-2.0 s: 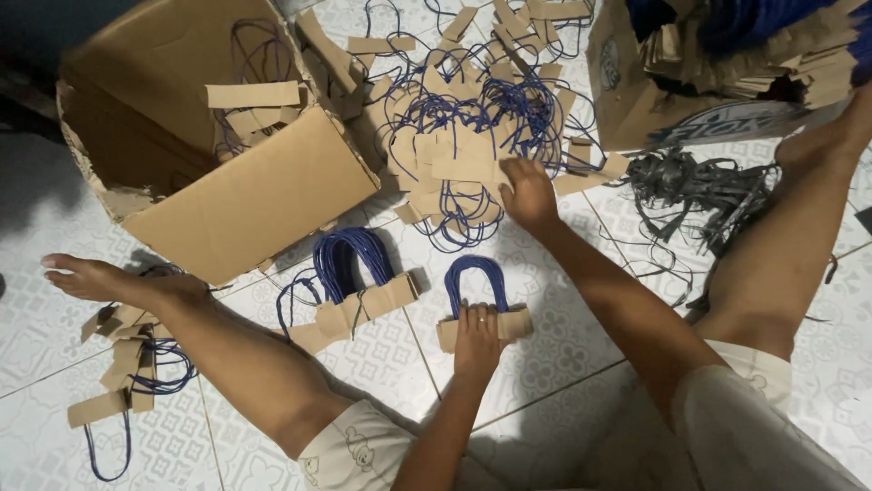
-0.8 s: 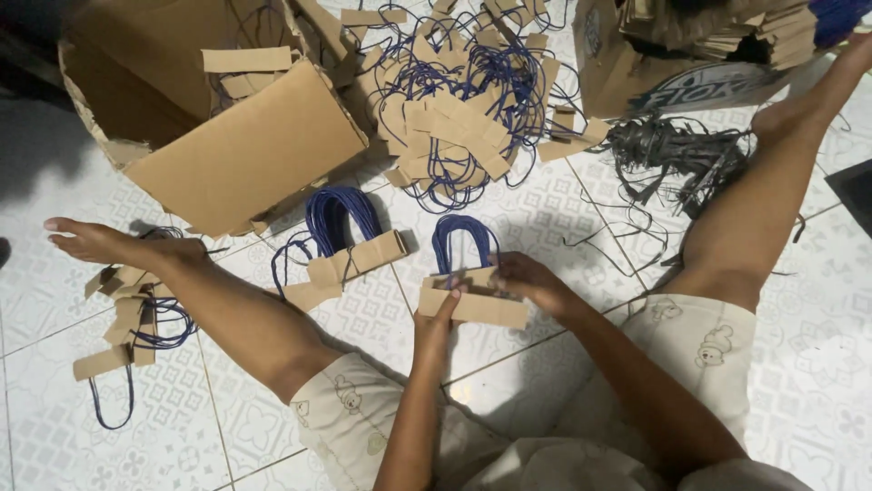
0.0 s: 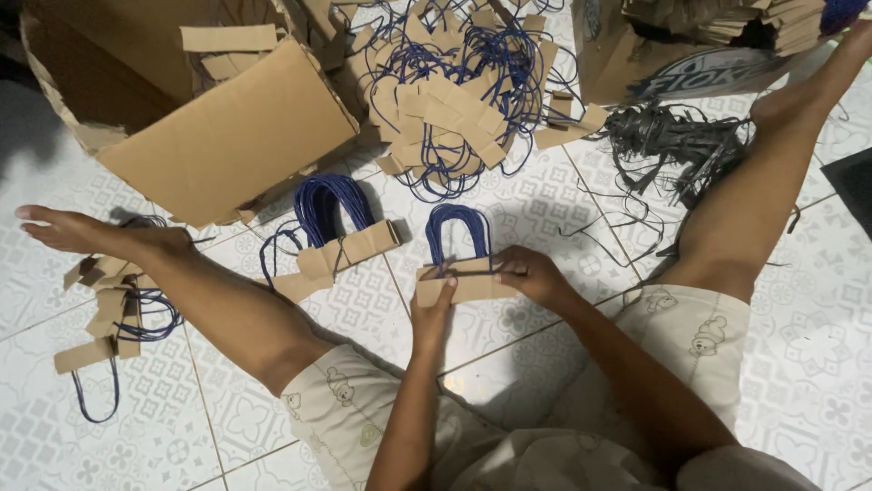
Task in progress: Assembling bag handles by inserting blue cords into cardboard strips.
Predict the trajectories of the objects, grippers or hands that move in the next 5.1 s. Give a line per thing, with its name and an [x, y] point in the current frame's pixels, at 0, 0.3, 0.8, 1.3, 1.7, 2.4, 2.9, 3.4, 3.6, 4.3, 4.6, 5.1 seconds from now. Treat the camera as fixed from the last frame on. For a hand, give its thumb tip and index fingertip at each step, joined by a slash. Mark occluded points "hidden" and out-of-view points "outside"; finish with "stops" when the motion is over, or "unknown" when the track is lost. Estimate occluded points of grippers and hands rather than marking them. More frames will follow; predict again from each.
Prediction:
left hand: [454, 278]/[440, 265] [451, 275]/[429, 259] [490, 299]/[474, 251] [487, 292]/[471, 257] [486, 291]/[469, 260] [431, 273]/[399, 263] [466, 304]/[424, 255] [444, 298]/[427, 269] [451, 300]/[424, 250] [482, 293]/[463, 249] [484, 291]/[466, 262] [512, 294]/[464, 241]
right hand: [493, 277]/[493, 264] [491, 260]/[487, 255] [499, 285]/[484, 261] [495, 289]/[493, 256] [499, 283]/[489, 257] [523, 238]/[524, 240] [489, 286]/[501, 240] [507, 273]/[494, 250] [499, 293]/[494, 235] [474, 292]/[473, 250] [484, 200]/[480, 185] [494, 139]/[496, 114]

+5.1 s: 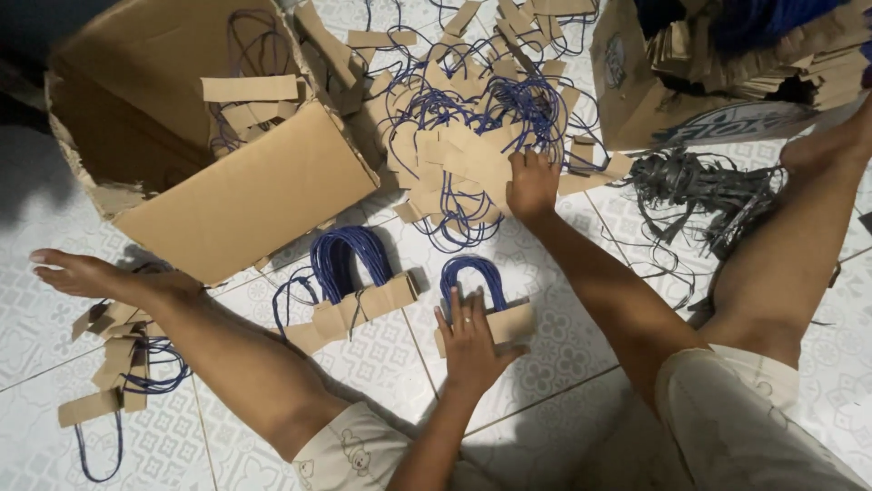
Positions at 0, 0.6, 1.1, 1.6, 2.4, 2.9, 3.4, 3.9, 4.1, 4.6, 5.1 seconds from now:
cardboard strip with blue cord loop: [481, 158] [467, 264] [476, 330] [470, 343] [477, 331] [474, 329] [475, 325] [481, 333] [481, 333] hidden hidden
cardboard strip with blue cord loop: hidden hidden [495, 198] [495, 198] [495, 198] [495, 198] [495, 198] [495, 198] [499, 199] [476, 337] [481, 335]
left hand: [531, 349]/[481, 292] [475, 249]/[473, 255] [455, 302]/[475, 304] [451, 322]/[472, 325] [502, 361]/[482, 307] [498, 343]/[482, 308] [499, 342]/[483, 307] [516, 357]/[483, 308] [502, 342]/[468, 302] [452, 342]/[426, 315] [496, 356]/[479, 308]
right hand: [510, 183]/[513, 159] [510, 259]/[506, 242] [538, 250]/[526, 266] [532, 269]/[515, 271] [505, 343]/[504, 296] [495, 349]/[494, 303] [501, 304]/[497, 289] [494, 219]/[509, 203] [501, 233]/[517, 216] [510, 337]/[498, 318] [514, 342]/[502, 319]

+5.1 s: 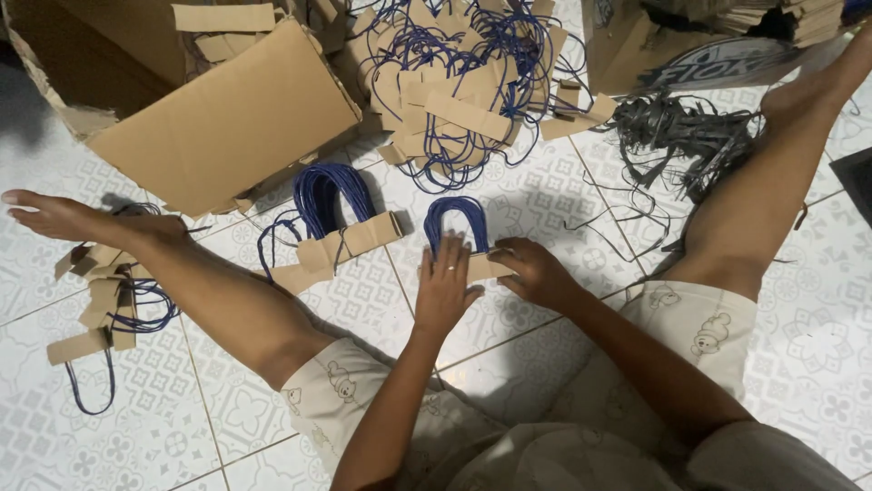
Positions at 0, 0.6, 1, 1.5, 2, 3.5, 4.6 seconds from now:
cardboard strip with blue cord loop: [467, 115] [467, 115] [467, 115] [478, 92] [471, 197] [459, 259] [457, 269]
left hand: [483, 292]/[466, 245] [487, 277]/[474, 242] [494, 286]/[471, 248] [491, 288]/[473, 254] [498, 294]/[445, 230] [479, 292]/[463, 243] [473, 285]/[467, 254]
right hand: [500, 277]/[488, 255] [484, 291]/[487, 243] [496, 192]/[498, 181] [486, 140]/[483, 108] [490, 221]/[492, 186] [500, 269]/[503, 224] [456, 227]/[452, 227]

